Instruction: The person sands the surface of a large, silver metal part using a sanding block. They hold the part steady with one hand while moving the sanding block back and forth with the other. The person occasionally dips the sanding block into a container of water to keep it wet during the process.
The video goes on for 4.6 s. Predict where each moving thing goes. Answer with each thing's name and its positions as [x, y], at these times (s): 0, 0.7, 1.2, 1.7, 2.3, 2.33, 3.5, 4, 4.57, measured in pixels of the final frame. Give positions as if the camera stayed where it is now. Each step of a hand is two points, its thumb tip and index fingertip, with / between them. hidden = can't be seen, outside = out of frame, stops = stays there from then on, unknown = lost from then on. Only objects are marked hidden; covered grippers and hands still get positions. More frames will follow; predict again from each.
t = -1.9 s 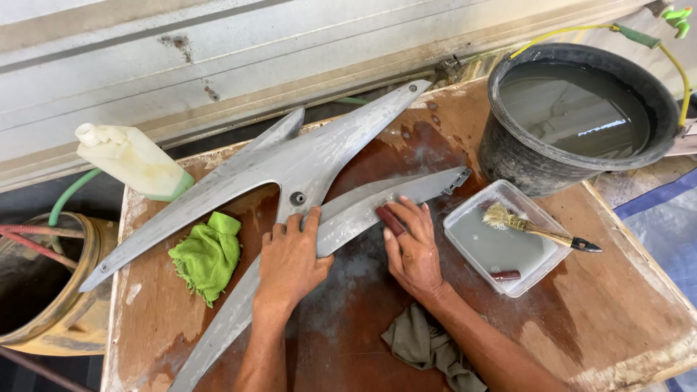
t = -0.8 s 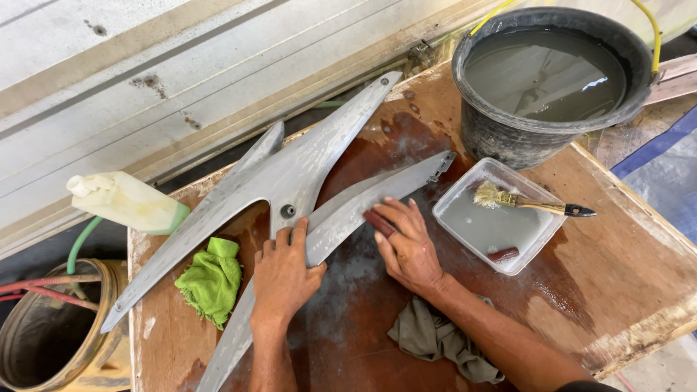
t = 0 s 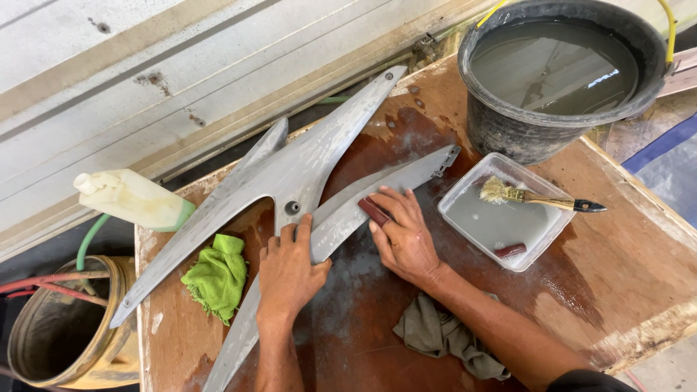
dark red sanding block: [375, 211] [380, 203] [387, 194] [375, 200] [377, 197] [373, 201] [374, 211] [367, 217] [365, 220]
right hand: [369, 223]/[368, 221] [375, 212]/[373, 214] [383, 203]/[385, 209] [371, 208]/[375, 214] [375, 207]/[379, 215] [372, 209]/[377, 217] [374, 222]/[362, 203] [369, 228]/[358, 214] [367, 231]/[353, 214]

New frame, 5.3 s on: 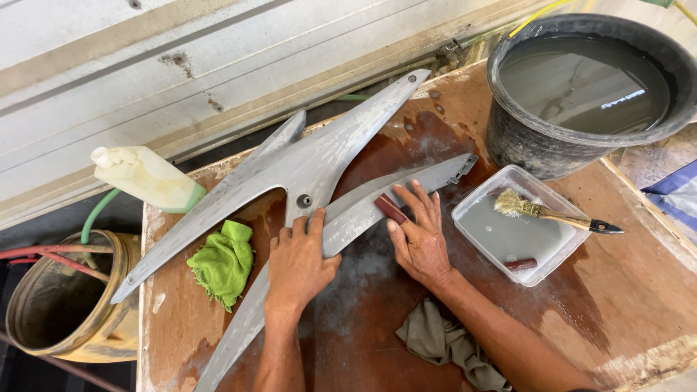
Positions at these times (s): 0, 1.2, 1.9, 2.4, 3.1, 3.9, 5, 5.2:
dark red sanding block: [391, 210] [401, 204] [376, 225] [378, 222] [372, 228] [407, 201] stops
long curved silver panel: [330, 226] [330, 227] [331, 227] [331, 228] [330, 228] [325, 236] [342, 223] [345, 224]
left hand: [332, 254]/[317, 212] [332, 256]/[317, 214] [330, 256]/[318, 214] [333, 257]/[317, 214] [332, 256]/[318, 214] [322, 273]/[315, 211] [382, 236]/[343, 198] [380, 246]/[339, 202]
right hand: [390, 222]/[381, 204] [401, 215]/[393, 200] [375, 237]/[363, 221] [380, 234]/[367, 218] [373, 240]/[363, 228] [406, 213]/[396, 193] [405, 214]/[394, 200] [405, 213]/[394, 198]

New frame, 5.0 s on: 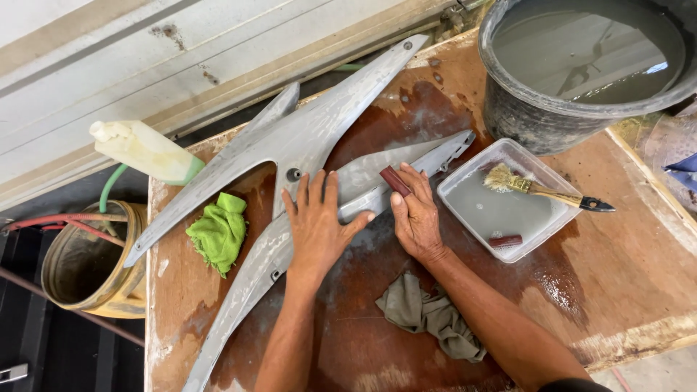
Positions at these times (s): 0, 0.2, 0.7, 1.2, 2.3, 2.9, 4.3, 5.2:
dark red sanding block: [395, 182] [395, 182] [396, 182] [392, 184] [363, 189] [365, 187] [375, 177] [370, 187]
long curved silver panel: [332, 203] [335, 204] [337, 200] [326, 207] [314, 203] stops
left hand: [372, 217]/[334, 177] [370, 226]/[330, 182] [367, 221]/[331, 181] [349, 239]/[317, 185] [317, 223]/[301, 179] stops
right hand: [394, 194]/[385, 181] [394, 194]/[384, 179] [394, 193]/[385, 179] [389, 195]/[381, 180] [364, 201]/[351, 183] [365, 198]/[353, 182] [373, 189]/[365, 169] [368, 198]/[360, 179]

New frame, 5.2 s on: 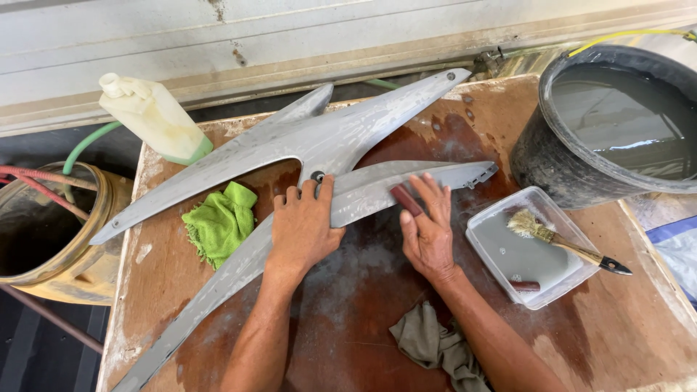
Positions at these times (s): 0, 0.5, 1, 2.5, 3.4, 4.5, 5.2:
dark red sanding block: [406, 200] [403, 201] [404, 199] [407, 200] [395, 208] [391, 213] [407, 207]
left hand: [336, 224]/[326, 179] [336, 225]/[326, 179] [335, 225]/[326, 179] [336, 225]/[326, 181] [338, 227]/[329, 181] [349, 235]/[342, 188] [350, 233]/[340, 188]
right hand: [403, 211]/[397, 190] [402, 210]/[393, 190] [403, 208]/[394, 187] [404, 211]/[397, 194] [391, 218]/[384, 201] [387, 225]/[381, 200] [405, 217]/[399, 198]

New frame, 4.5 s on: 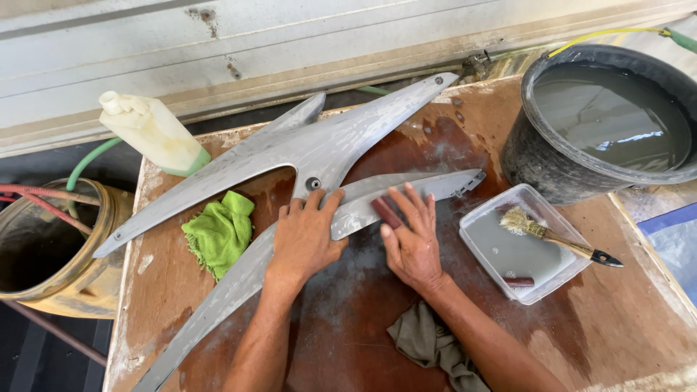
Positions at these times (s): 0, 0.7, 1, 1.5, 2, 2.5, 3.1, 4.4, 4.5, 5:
dark red sanding block: [387, 213] [403, 207] [386, 215] [401, 209] [410, 204] [404, 206] [389, 215] [379, 224] [377, 223] [364, 228]
right hand: [384, 225]/[377, 201] [400, 217]/[394, 199] [385, 225]/[376, 203] [399, 220]/[392, 198] [407, 215]/[401, 197] [402, 216]/[396, 195] [387, 226]/[378, 208] [376, 237]/[369, 212] [375, 235]/[368, 209] [362, 239]/[353, 214]

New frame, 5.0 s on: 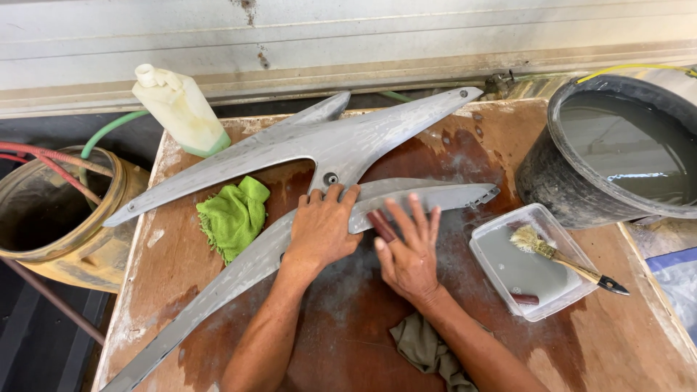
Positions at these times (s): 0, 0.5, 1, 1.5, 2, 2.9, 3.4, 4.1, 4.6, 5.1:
dark red sanding block: [381, 226] [372, 228] [370, 227] [383, 222] [403, 217] [413, 215] [431, 203] [441, 208] [471, 211] [499, 236]
long curved silver panel: [354, 211] [355, 212] [354, 211] [354, 210] [355, 211] [355, 213] [355, 215] [351, 224] [351, 224] [326, 228]
left hand: [357, 233]/[352, 190] [354, 233]/[355, 190] [348, 232]/[352, 190] [355, 233]/[352, 191] [359, 232]/[353, 191] [359, 234]/[352, 191] [355, 238]/[354, 192] [343, 256]/[363, 200] [359, 262]/[360, 202] [473, 262]/[469, 241]
right hand: [378, 236]/[372, 212] [372, 237]/[365, 217] [368, 238]/[363, 223] [381, 232]/[378, 217] [400, 227]/[396, 214] [409, 226]/[404, 209] [430, 215]/[424, 195] [441, 216]/[427, 198] [470, 219]/[456, 207] [490, 241]/[507, 255]

